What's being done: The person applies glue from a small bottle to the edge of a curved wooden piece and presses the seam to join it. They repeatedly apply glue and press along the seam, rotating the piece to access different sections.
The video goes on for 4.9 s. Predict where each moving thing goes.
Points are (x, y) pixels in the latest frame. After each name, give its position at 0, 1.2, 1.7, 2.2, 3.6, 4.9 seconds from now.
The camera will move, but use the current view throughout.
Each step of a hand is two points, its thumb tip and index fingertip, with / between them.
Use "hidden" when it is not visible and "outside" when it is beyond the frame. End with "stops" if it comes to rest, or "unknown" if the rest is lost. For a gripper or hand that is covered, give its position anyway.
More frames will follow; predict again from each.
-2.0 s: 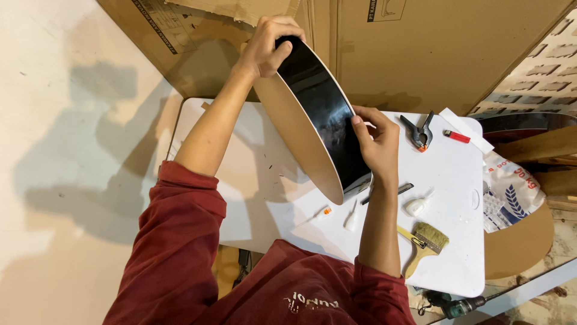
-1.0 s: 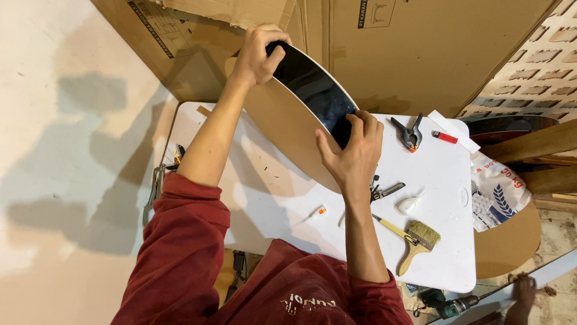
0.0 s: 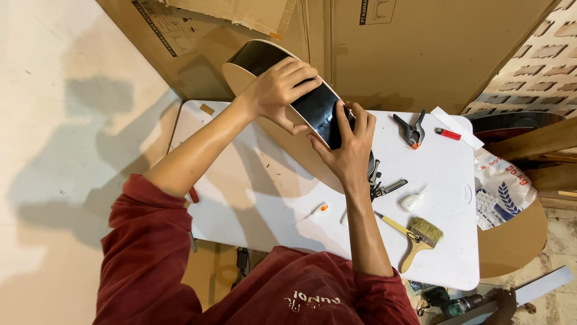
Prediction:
black-sided wooden guitar body: (298, 113) (305, 109) (310, 108) (313, 110) (301, 103) (303, 102)
left hand: (313, 126)/(318, 83) (321, 133)/(323, 82) (324, 138)/(324, 78) (323, 137)/(318, 76) (283, 88)/(275, 18) (312, 84)/(320, 65)
right hand: (312, 130)/(338, 101) (313, 133)/(337, 89) (315, 134)/(342, 93) (318, 131)/(346, 96) (307, 121)/(335, 86) (301, 114)/(330, 82)

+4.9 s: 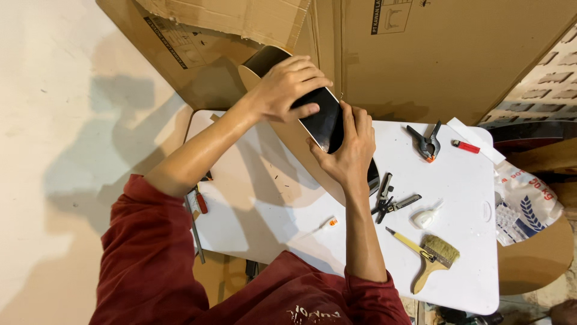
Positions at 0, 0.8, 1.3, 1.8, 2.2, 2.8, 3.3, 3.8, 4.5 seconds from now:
black-sided wooden guitar body: (311, 125) (309, 127) (312, 129) (312, 129) (314, 136) (307, 133) (302, 126) (301, 133) (313, 149)
left hand: (320, 107)/(329, 85) (321, 97)/(328, 87) (319, 93)/(328, 85) (331, 91)/(336, 84) (312, 106)/(317, 90) (305, 117)/(316, 92) (306, 114)/(317, 96) (309, 128)/(314, 103) (311, 125)/(299, 108)
right hand: (309, 137)/(340, 104) (310, 138)/(341, 104) (350, 145)/(395, 104) (330, 149)/(359, 114) (347, 132)/(343, 114) (339, 126)/(335, 118) (339, 136)/(332, 125) (304, 160)/(336, 122) (311, 159)/(342, 119)

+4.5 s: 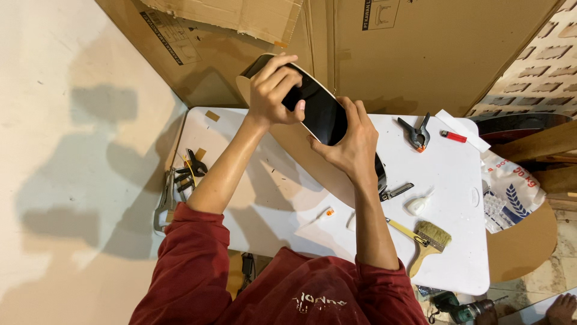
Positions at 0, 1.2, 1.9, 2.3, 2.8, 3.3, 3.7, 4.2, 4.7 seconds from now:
black-sided wooden guitar body: (311, 128) (306, 126) (301, 116) (302, 116) (304, 118) (308, 115) stops
left hand: (310, 104)/(297, 89) (295, 119)/(309, 96) (297, 113)/(309, 90) (299, 112)/(312, 87) (303, 113)/(317, 82) (307, 111)/(307, 90) (310, 104)/(314, 78) stops
right hand: (309, 139)/(338, 100) (322, 113)/(319, 106) (303, 114)/(319, 98) (302, 111)/(318, 97) (305, 112)/(319, 101) (311, 109)/(326, 100) (310, 105)/(325, 95) stops

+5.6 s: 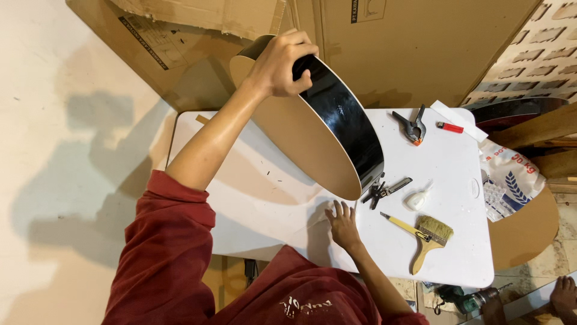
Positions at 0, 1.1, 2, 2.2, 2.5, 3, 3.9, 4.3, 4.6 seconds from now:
black-sided wooden guitar body: (311, 122) (297, 124) (264, 144) (269, 137) (266, 135) (266, 130) (267, 128) (270, 132) (271, 131)
small glue bottle with long thin nozzle and orange label: hidden (395, 140) (329, 142) (335, 133) (330, 135) (326, 121) stops
left hand: (313, 73)/(314, 60) (287, 76)/(289, 60) (263, 132)/(279, 119) (269, 120)/(287, 106) (263, 128)/(280, 104) (270, 125)/(280, 103) (268, 129)/(280, 108) (267, 134)/(279, 111) (276, 134)/(288, 105)
right hand: (337, 223)/(328, 209) (374, 147)/(375, 132) (302, 157)/(312, 146) (308, 140)/(318, 138) (300, 140)/(313, 137) (294, 125)/(310, 122) (298, 127)/(313, 123) stops

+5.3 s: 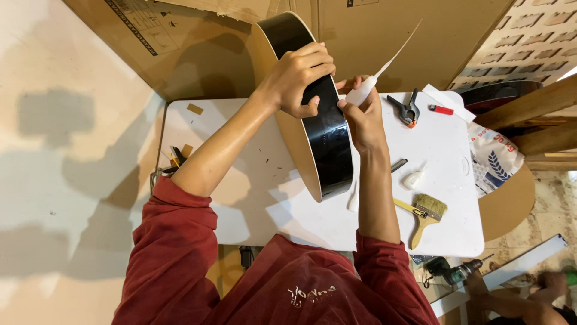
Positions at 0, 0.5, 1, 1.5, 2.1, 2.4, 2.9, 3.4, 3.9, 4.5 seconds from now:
small glue bottle with long thin nozzle and orange label: (361, 92) (389, 123) (398, 128) (416, 139) (408, 146) (405, 146) (399, 144) (397, 142) (395, 142) (395, 133)
left hand: (323, 99)/(329, 77) (324, 92)/(330, 71) (327, 90)/(332, 71) (322, 90)/(329, 71) (318, 90)/(328, 70) (318, 89)/(327, 70) (317, 89)/(327, 70) (314, 89)/(325, 70) stops
right hand: (338, 102)/(354, 88) (388, 132)/(388, 117) (398, 134)/(401, 121) (412, 143)/(404, 130) (401, 146)/(396, 135) (398, 145)/(393, 134) (394, 143)/(389, 130) (392, 141)/(387, 129) (390, 139)/(385, 129) (396, 132)/(383, 122)

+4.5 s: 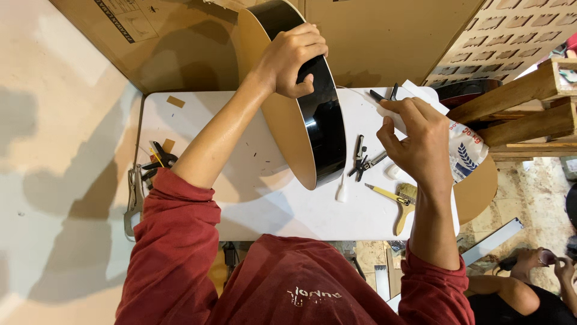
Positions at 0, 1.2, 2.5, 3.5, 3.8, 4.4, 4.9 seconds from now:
black-sided wooden guitar body: (296, 95) (295, 97) (297, 108) (294, 117) (291, 127) stops
small glue bottle with long thin nozzle and orange label: (394, 119) (377, 138) (405, 161) (430, 177) (436, 165) (442, 187) (415, 193)
left hand: (310, 78)/(321, 58) (313, 79)/(320, 60) (307, 77)/(310, 62) (353, 95)/(354, 82) (361, 86)/(358, 78) (458, 213)/(450, 165) (428, 191)/(429, 194)
right hand: (394, 119)/(383, 109) (369, 134)/(368, 131) (410, 142)/(404, 144) (439, 163)/(431, 163) (442, 150)/(435, 150) (446, 176)/(442, 175) (431, 192)/(429, 191)

